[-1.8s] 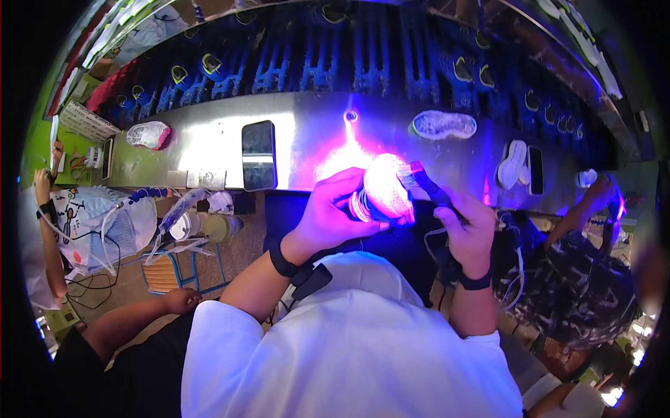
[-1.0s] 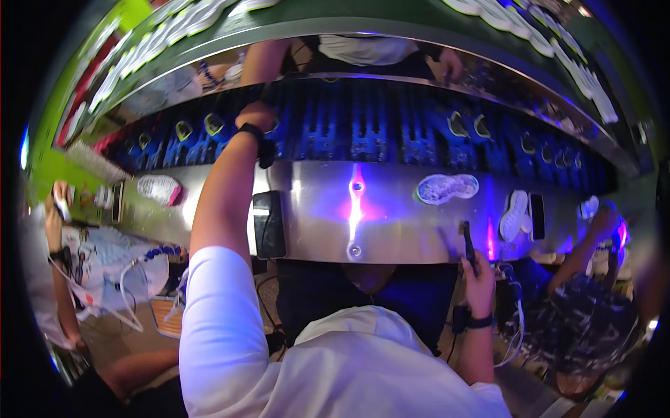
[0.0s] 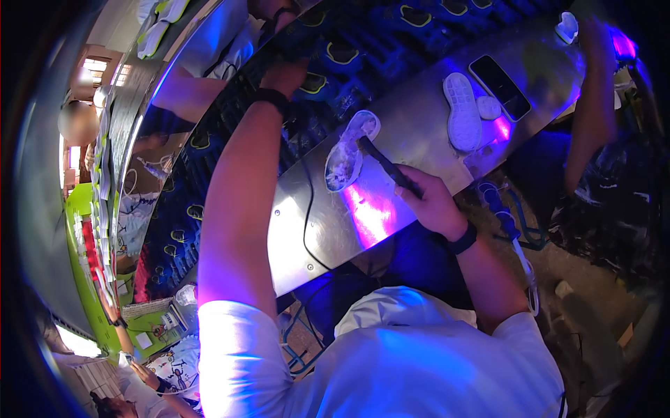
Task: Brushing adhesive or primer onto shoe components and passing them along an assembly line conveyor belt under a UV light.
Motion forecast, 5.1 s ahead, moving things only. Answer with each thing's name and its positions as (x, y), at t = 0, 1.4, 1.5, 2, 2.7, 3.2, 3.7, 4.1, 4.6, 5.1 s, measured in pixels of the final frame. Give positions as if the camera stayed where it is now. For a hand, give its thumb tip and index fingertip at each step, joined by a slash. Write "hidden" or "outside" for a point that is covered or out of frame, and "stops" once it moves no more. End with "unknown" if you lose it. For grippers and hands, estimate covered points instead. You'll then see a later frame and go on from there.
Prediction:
black-handled brush: (389, 167) (388, 206) (375, 217) (328, 269) (354, 259) (376, 268) (383, 268) (381, 262) (388, 251) (383, 248)
dark blue sneaker with yellow-green collar: (311, 83) (282, 279) (260, 306) (289, 337) (301, 315) (295, 302) (301, 293) (301, 289) (306, 278) (316, 279)
left hand: (308, 63)/(298, 75) (314, 277)/(286, 247) (288, 289)/(257, 271) (301, 324)/(297, 326) (310, 310)/(309, 305) (300, 292)/(294, 281) (312, 291)/(296, 275) (311, 287)/(293, 270) (317, 283)/(297, 259) (327, 289)/(310, 259)
right hand: (399, 192)/(395, 170) (402, 227)/(397, 206) (392, 240)/(386, 221) (348, 283)/(337, 260) (372, 272)/(364, 249) (390, 282)/(379, 263) (398, 284)/(388, 264) (393, 280)/(385, 259) (398, 271)/(391, 251) (402, 261)/(390, 241)

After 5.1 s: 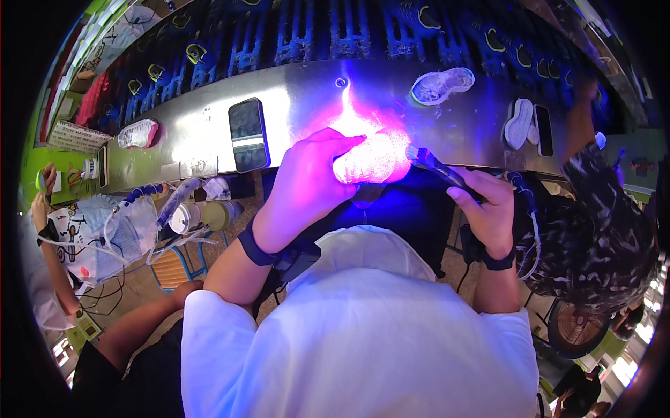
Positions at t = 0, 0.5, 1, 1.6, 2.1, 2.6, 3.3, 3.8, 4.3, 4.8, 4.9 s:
black-handled brush: (442, 171) (448, 160) (442, 158) (440, 159) (457, 175) (455, 161) (458, 155) (461, 165) (439, 141) (478, 138) (478, 132)
dark blue sneaker with yellow-green collar: (373, 159) (385, 170) (389, 165) (392, 159) (388, 144) (388, 154) (399, 162) (406, 161) (393, 122) (291, 38) (293, 40)
left hand: (353, 182)/(362, 137) (385, 213)/(378, 156) (394, 198)/(396, 164) (394, 168)/(391, 152) (393, 142)/(386, 136) (371, 133)/(390, 152) (373, 152)/(399, 168) (391, 164)/(421, 179) (377, 105)/(391, 111) (296, 14)/(285, 20) (293, 22)/(285, 27)
right hand: (452, 193)/(454, 169) (452, 181)/(451, 160) (450, 176)/(447, 156) (447, 178)/(445, 160) (467, 193)/(463, 176) (471, 179)/(471, 158) (467, 173)/(467, 150) (465, 181)/(464, 157) (444, 161)/(446, 145) (479, 167)/(483, 143) (478, 157)/(483, 133)

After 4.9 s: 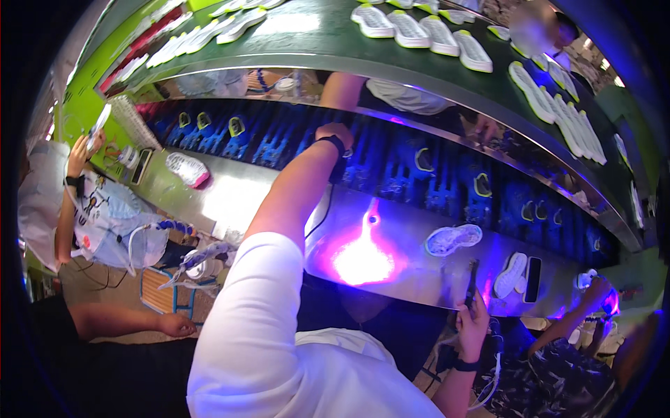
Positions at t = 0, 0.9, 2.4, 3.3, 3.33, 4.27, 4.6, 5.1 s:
black-handled brush: (471, 285) (477, 272) (416, 303) (414, 334) (412, 337) (416, 336) (418, 331) (419, 314)
dark blue sneaker with yellow-green collar: (343, 153) hidden (298, 191) stops
dark blue sneaker with yellow-green collar: (421, 159) hidden (349, 301) (368, 321) (368, 321) (375, 304) (369, 301) (364, 307)
left hand: (349, 135)/(341, 136) (409, 165)/(426, 168) (341, 297)/(344, 278) (349, 321)/(367, 322) (350, 320)/(368, 321) (348, 304)/(377, 291) (344, 301)/(368, 279) (353, 327)/(366, 288)
right hand: (463, 307)/(475, 287) (463, 293)/(470, 282) (413, 322)/(421, 304) (412, 345)/(419, 327) (412, 350)/(418, 331) (409, 351)/(413, 334) (412, 346)/(422, 330) (415, 329)/(421, 311)

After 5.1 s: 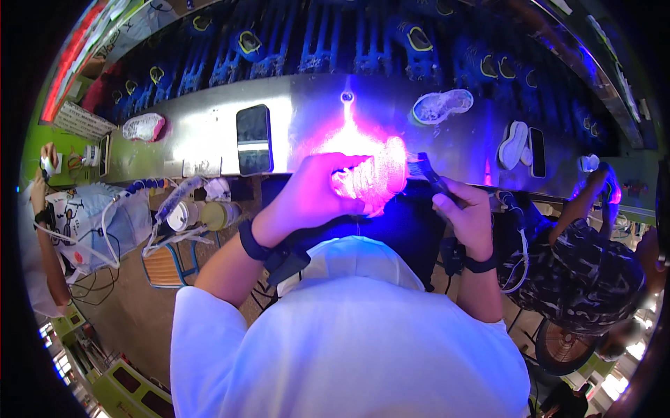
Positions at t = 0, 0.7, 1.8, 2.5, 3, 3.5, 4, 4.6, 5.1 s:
black-handled brush: (435, 180) (432, 164) (451, 183) (445, 168) (443, 177) (440, 155) (467, 149) (479, 164) (454, 155)
dark blue sneaker with yellow-green collar: (375, 178) (377, 173) (383, 159) (381, 168) (384, 171) (372, 101) (262, 42) (256, 46) (256, 46)
dark blue sneaker with yellow-green collar: (416, 38) (416, 38) (416, 38) (416, 38) (416, 38) (416, 38) (416, 38) (440, 20) (414, 145)
left hand: (368, 210)/(369, 161) (374, 194)/(368, 165) (368, 140)/(379, 166) (353, 156)/(385, 175) (349, 159)/(401, 205) (364, 94)/(372, 107) (277, 35)/(261, 39) (378, 31)/(374, 37) (371, 160)/(389, 134)
right hand: (436, 197)/(437, 176) (436, 183)/(435, 163) (457, 201)/(459, 181) (458, 189)/(462, 166) (443, 193)/(448, 169) (449, 175)/(449, 152) (466, 170)/(468, 156) (478, 183)/(481, 169) (457, 174)/(458, 154)

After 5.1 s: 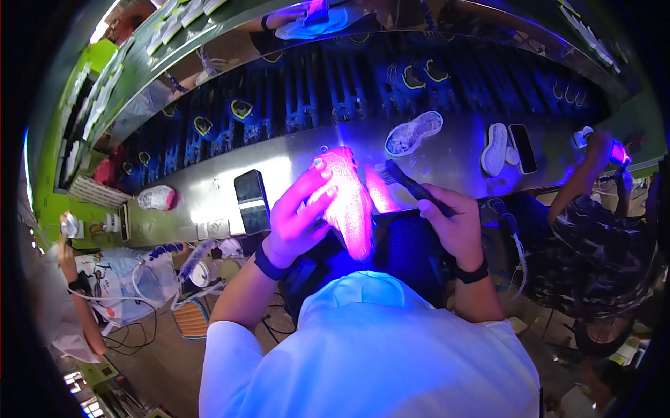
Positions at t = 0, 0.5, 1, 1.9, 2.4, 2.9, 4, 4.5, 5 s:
black-handled brush: (416, 188) (403, 214) (418, 220) (424, 225) (412, 209) (404, 204) (427, 221) (418, 208) (418, 229)
dark blue sneaker with yellow-green collar: (347, 201) (343, 237) (356, 218) (351, 216) (349, 226) (351, 226) (358, 217) (357, 220) (342, 232)
left hand: (335, 213)/(338, 190) (338, 242)/(352, 235) (341, 227)/(360, 213) (342, 235)/(348, 199) (361, 260)/(355, 210) (357, 245)/(353, 215) (347, 204)/(359, 215) (336, 209)/(369, 212) (336, 218)/(372, 224)
right hand: (421, 205)/(421, 185) (412, 229)/(412, 210) (428, 237)/(424, 220) (431, 244)/(430, 225) (414, 226)/(412, 208) (413, 220)/(409, 203) (438, 236)/(436, 218) (432, 222)/(425, 202) (420, 242)/(415, 220)

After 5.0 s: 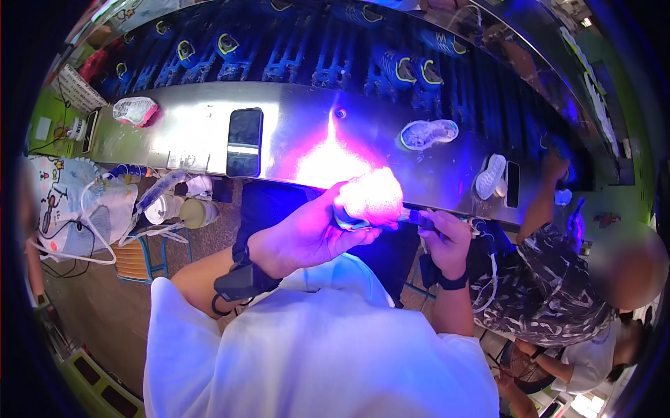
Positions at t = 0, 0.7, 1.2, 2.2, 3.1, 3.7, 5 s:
black-handled brush: (421, 219) (452, 194) (446, 181) (442, 181) (427, 198) (432, 218) (431, 209)
dark blue sneaker with yellow-green collar: (370, 200) (307, 48) stops
dark blue sneaker with yellow-green collar: (401, 69) (401, 69) (401, 69) (369, 101) (391, 214) (405, 196) (380, 191)
left hand: (356, 184)/(388, 201) (327, 35)/(309, 36) (388, 27)/(379, 19) (335, 86)/(345, 76) (370, 219)/(392, 216) (378, 202)/(404, 194) (359, 208)/(378, 171)
right hand: (418, 232)/(422, 210) (448, 217)/(455, 199) (443, 200)/(450, 186) (443, 197)/(446, 184) (433, 216)/(438, 197) (439, 234)/(439, 217) (435, 226)/(438, 206)

